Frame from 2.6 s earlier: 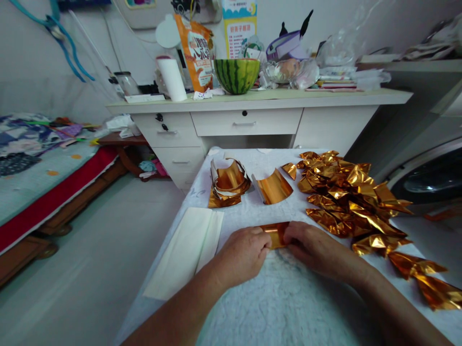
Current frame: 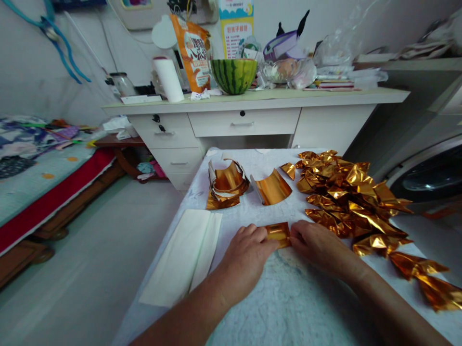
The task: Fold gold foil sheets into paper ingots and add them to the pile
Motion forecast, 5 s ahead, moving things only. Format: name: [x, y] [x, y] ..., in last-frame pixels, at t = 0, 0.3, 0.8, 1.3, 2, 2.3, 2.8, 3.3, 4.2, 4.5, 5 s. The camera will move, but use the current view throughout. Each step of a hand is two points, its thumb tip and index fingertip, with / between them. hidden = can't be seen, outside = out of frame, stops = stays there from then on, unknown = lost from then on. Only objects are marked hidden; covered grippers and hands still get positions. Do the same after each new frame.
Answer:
left hand: [269, 250]/[278, 251] [274, 254]/[281, 257] [274, 255]/[279, 257] [261, 247]/[270, 253] [254, 248]/[253, 251] [253, 249]/[254, 252] [252, 249]/[254, 252] [252, 248]/[253, 252] [256, 249]/[254, 239] [255, 249]/[258, 234] [257, 246]/[257, 246]
right hand: [293, 236]/[297, 245] [292, 234]/[296, 245] [300, 226]/[299, 230] [285, 238]/[284, 245] [262, 244]/[277, 239] [268, 244]/[277, 237] [286, 241]/[294, 236] [295, 239]/[297, 234] [291, 238]/[285, 230] [292, 239]/[290, 235] [296, 239]/[294, 240]

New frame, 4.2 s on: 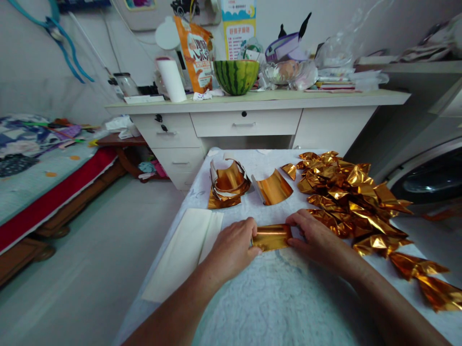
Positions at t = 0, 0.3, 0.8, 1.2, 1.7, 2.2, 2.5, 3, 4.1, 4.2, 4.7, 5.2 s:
gold foil sheet with white backing: [272, 237] [272, 239] [274, 236] [275, 227] [275, 232] [273, 220] [267, 231] [260, 219] [272, 235] [271, 235] [271, 241] [275, 243]
left hand: [257, 249]/[255, 238] [256, 248]/[259, 233] [258, 245]/[257, 245] [260, 227]/[258, 228] [254, 220]/[248, 208] [275, 239]/[278, 224] [284, 238]/[276, 231] [256, 226]/[259, 235] [254, 229]/[251, 212] [254, 230]/[254, 218] [255, 239]/[256, 242] [264, 244]/[276, 243]
right hand: [291, 238]/[286, 230] [293, 239]/[290, 235] [296, 239]/[294, 239] [287, 226]/[295, 227] [288, 226]/[293, 226] [286, 225]/[284, 223] [284, 231]/[274, 223] [283, 226]/[286, 230] [284, 224]/[289, 221] [285, 224]/[290, 217] [289, 232]/[286, 237] [290, 232]/[284, 235]

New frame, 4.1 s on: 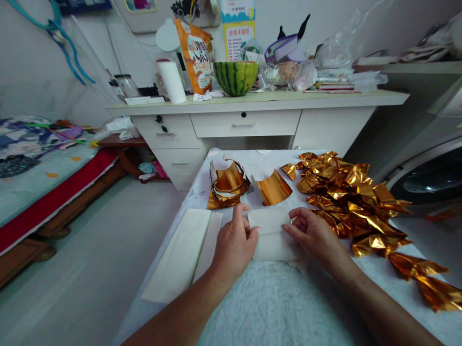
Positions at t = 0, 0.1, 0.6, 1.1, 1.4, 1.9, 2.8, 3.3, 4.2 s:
gold foil sheet with white backing: [271, 235] [271, 235] [270, 241] [274, 243] [277, 243] [276, 245] [268, 240] [265, 239] [264, 238]
left hand: [254, 229]/[251, 212] [254, 230]/[254, 218] [254, 239]/[255, 242] [264, 244]/[275, 243] [266, 249]/[274, 248] [267, 254]/[275, 244] [254, 248]/[260, 247] [262, 250]/[261, 243] [251, 242]/[246, 231]
right hand: [283, 224]/[288, 221] [284, 224]/[289, 217] [288, 232]/[286, 237] [289, 232]/[283, 235] [296, 240]/[289, 243] [308, 259]/[287, 255] [284, 250]/[280, 255] [278, 238]/[280, 245] [279, 237]/[278, 242]

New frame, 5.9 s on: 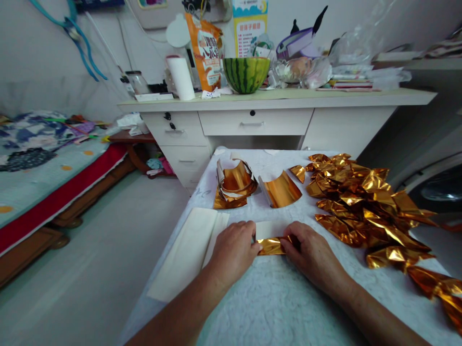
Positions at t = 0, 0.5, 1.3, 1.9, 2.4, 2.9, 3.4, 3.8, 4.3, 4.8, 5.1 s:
left hand: [257, 245]/[254, 241] [256, 244]/[254, 242] [256, 244]/[254, 239] [258, 243]/[265, 249] [267, 250]/[264, 248] [262, 249]/[262, 246] [261, 249]/[262, 246] [263, 249]/[262, 246] [258, 251]/[261, 246] stops
right hand: [285, 239]/[286, 244] [284, 238]/[285, 243] [283, 237]/[285, 243] [284, 237]/[285, 242] [284, 238]/[284, 237] [287, 233]/[287, 233] [294, 234]/[290, 225] [277, 263]/[268, 263] [274, 281]/[261, 259] [294, 283]/[282, 256] [308, 281]/[295, 256]

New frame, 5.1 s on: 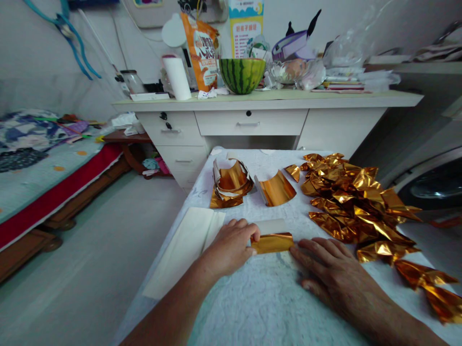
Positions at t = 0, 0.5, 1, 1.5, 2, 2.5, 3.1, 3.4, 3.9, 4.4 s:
left hand: [252, 250]/[257, 245] [251, 249]/[257, 245] [266, 254]/[260, 244] [261, 239]/[255, 246] [271, 252]/[277, 242] [268, 242]/[268, 248] [271, 251]/[274, 252] [271, 253]/[271, 260] [268, 256]/[271, 262] [269, 250]/[269, 257]
right hand: [302, 277]/[289, 253] [288, 255]/[282, 252] [283, 245]/[276, 244] [289, 241]/[283, 245] [283, 247]/[283, 253] [283, 249]/[279, 252] [284, 253]/[278, 256] [286, 254]/[281, 253] [284, 255]/[284, 263] [283, 250]/[285, 257]

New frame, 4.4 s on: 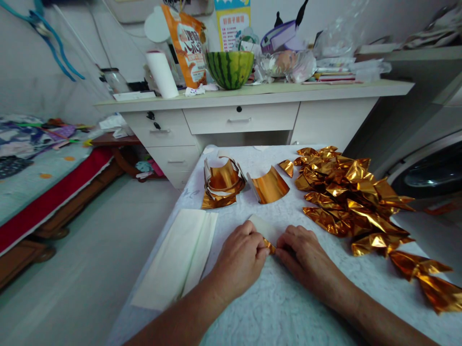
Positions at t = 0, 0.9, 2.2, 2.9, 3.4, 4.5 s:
left hand: [263, 248]/[263, 256] [261, 247]/[261, 254] [260, 250]/[260, 250] [259, 251]/[260, 249] [256, 250]/[260, 250] [248, 236]/[252, 219]
right hand: [278, 248]/[280, 255] [277, 247]/[279, 254] [272, 246]/[271, 249] [277, 245]/[267, 226] [287, 244]/[276, 221] [274, 246]/[277, 230]

